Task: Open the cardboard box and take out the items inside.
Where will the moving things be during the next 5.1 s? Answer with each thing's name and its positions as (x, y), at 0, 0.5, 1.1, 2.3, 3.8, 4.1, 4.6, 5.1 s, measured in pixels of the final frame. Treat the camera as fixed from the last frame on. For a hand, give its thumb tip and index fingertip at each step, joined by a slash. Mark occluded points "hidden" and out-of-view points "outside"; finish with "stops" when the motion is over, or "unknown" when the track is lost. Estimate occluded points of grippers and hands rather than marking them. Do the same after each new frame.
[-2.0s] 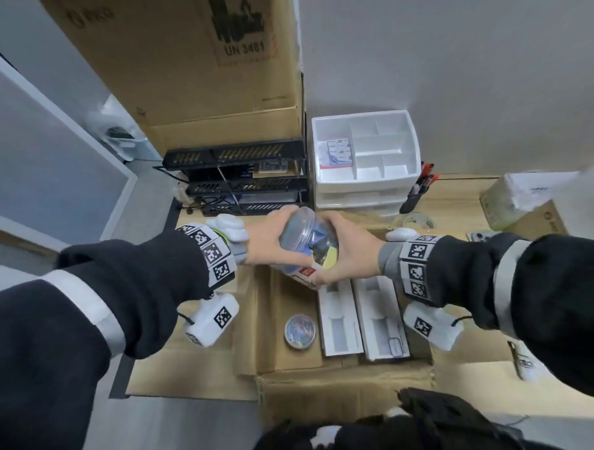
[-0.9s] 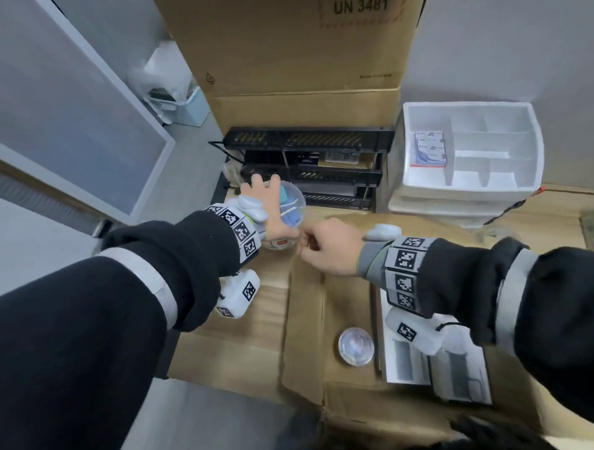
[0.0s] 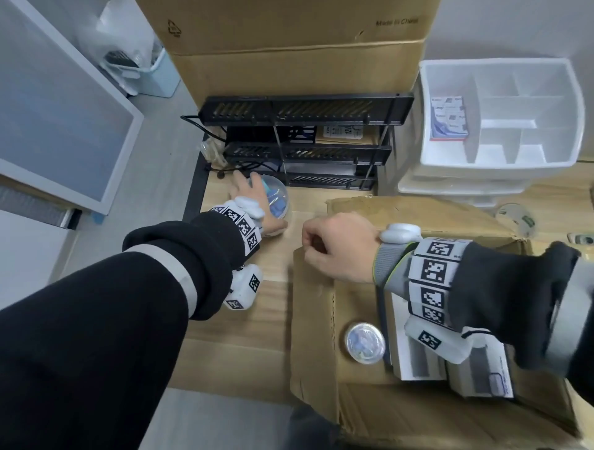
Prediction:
small round clear tub: (364, 342) (364, 344) (358, 326) (257, 189) (267, 194) stops
white and blue product box: (413, 351) (413, 351) (413, 351) (413, 351) (413, 351) (498, 349) (493, 361) (490, 365)
left hand: (286, 223)/(254, 182) (349, 236)/(336, 214) (355, 273)/(348, 234) (272, 205)/(243, 181) (397, 254)/(389, 242) (419, 255)/(411, 244) (409, 245)/(407, 243) (414, 245)/(403, 237)
right hand: (307, 248)/(309, 247) (374, 349)/(363, 313) (372, 359)/(364, 312) (379, 305)/(370, 305) (482, 315)/(478, 311) (498, 326)/(491, 292) (485, 353)/(469, 291) (479, 355)/(456, 295)

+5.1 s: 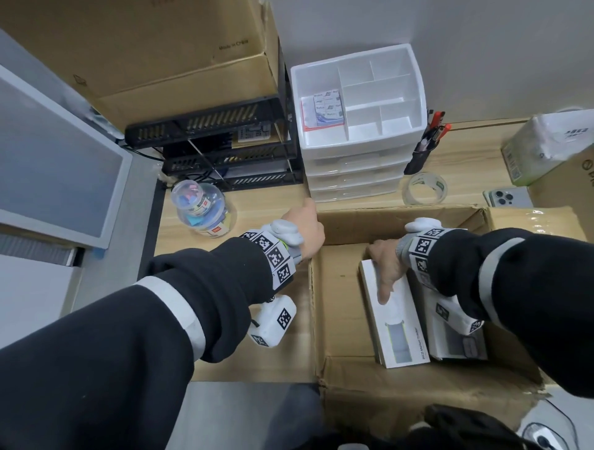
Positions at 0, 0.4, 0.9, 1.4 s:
white and blue product box: (394, 314) (388, 315) (384, 271) (290, 188)
left hand: (313, 220)/(308, 215) (309, 222)/(307, 220) (321, 201)/(308, 214) (208, 166)/(221, 199)
right hand: (381, 306)/(373, 261) (379, 302)/(367, 267) (372, 244)/(361, 220) (279, 160)/(289, 167)

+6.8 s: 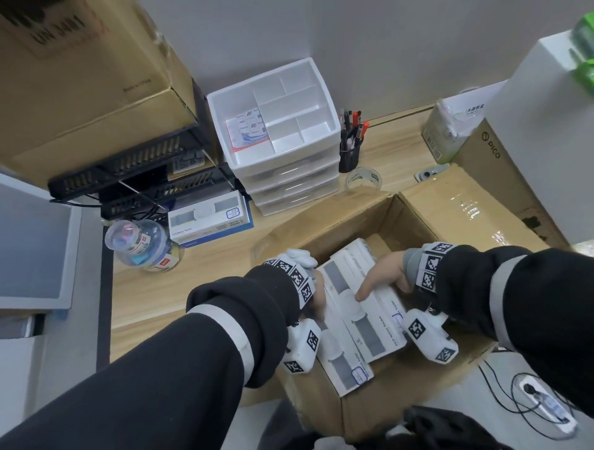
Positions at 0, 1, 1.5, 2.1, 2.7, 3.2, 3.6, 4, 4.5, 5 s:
long white product box: (338, 348) (272, 250) (269, 255) (251, 225) (188, 205) (192, 224) (206, 221) (206, 221) (207, 222) (200, 209)
long white product box: (363, 302) (286, 316) (256, 336) (217, 235) (110, 193) (109, 210) (123, 203) (124, 202) (123, 208) (119, 243)
left hand: (322, 319)/(313, 306) (275, 226)/(277, 233) (262, 172)/(288, 224) (199, 178)/(216, 179) (115, 176)/(135, 178) (130, 199)/(143, 207) (151, 199)/(165, 213) (151, 200)/(165, 220) (151, 202)/(161, 225) (159, 241)/(159, 253)
right hand: (360, 309)/(361, 296) (327, 270)/(303, 254) (316, 263)/(304, 267) (255, 196)/(265, 207) (187, 166)/(194, 171) (182, 191)/(190, 196) (197, 190)/(200, 194) (191, 190)/(203, 195) (192, 193)/(212, 202) (213, 230)/(221, 229)

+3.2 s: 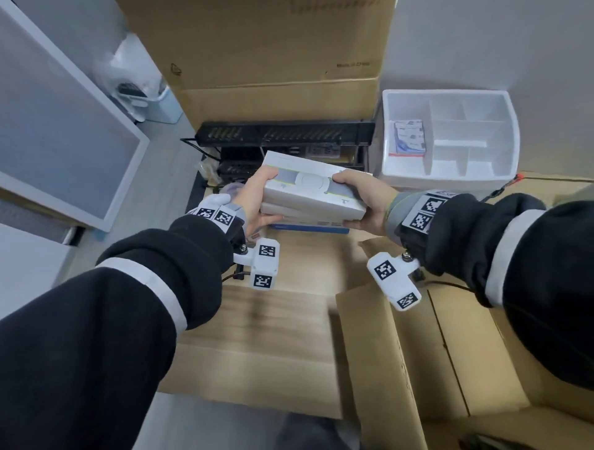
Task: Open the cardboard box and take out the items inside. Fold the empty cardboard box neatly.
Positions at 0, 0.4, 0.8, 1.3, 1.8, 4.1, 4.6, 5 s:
long white product box: (306, 211) (313, 211) (313, 211) (314, 213) (312, 198) stops
long white product box: (315, 186) (310, 179) (308, 178) (310, 185) (303, 221) (313, 244) (426, 279) (426, 279)
left hand: (282, 170)/(276, 180) (288, 174)/(284, 191) (289, 176)/(280, 197) (290, 178)/(276, 201) (282, 219)/(273, 229) (289, 256)/(285, 266) (410, 274)/(377, 278) (393, 294)/(376, 302)
right hand: (331, 180)/(330, 187) (332, 181)/(334, 187) (326, 180)/(330, 188) (331, 184)/(337, 197) (333, 227)/(338, 228) (357, 196)/(355, 202) (476, 214)/(469, 218) (463, 278)/(453, 291)

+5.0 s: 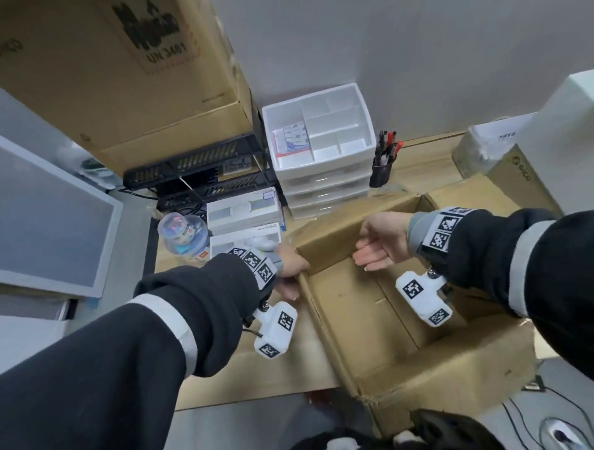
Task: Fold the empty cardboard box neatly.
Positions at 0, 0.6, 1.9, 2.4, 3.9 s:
open brown cardboard box: (404, 306) (413, 291) (415, 271) (397, 263) (394, 244)
left hand: (308, 265)/(299, 276) (304, 261)/(304, 262) (279, 232)/(278, 234) (260, 225)/(259, 243) (264, 197)/(269, 208)
right hand: (361, 236)/(356, 249) (356, 270)/(356, 273) (340, 268)/(333, 271) (385, 245)/(385, 246) (309, 229)/(319, 153)

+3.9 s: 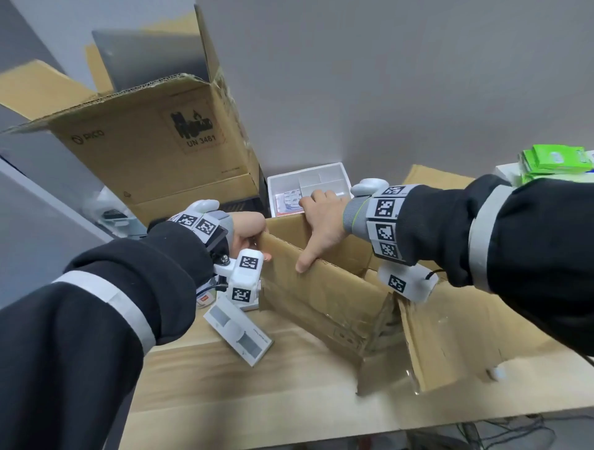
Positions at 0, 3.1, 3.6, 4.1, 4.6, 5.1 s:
long white product box: (238, 330) (253, 288) (251, 287) (249, 285) (230, 294) (230, 294)
open brown cardboard box: (371, 292) hidden hidden (331, 277) stops
left hand: (262, 246)/(266, 254) (242, 286)/(246, 273) unknown

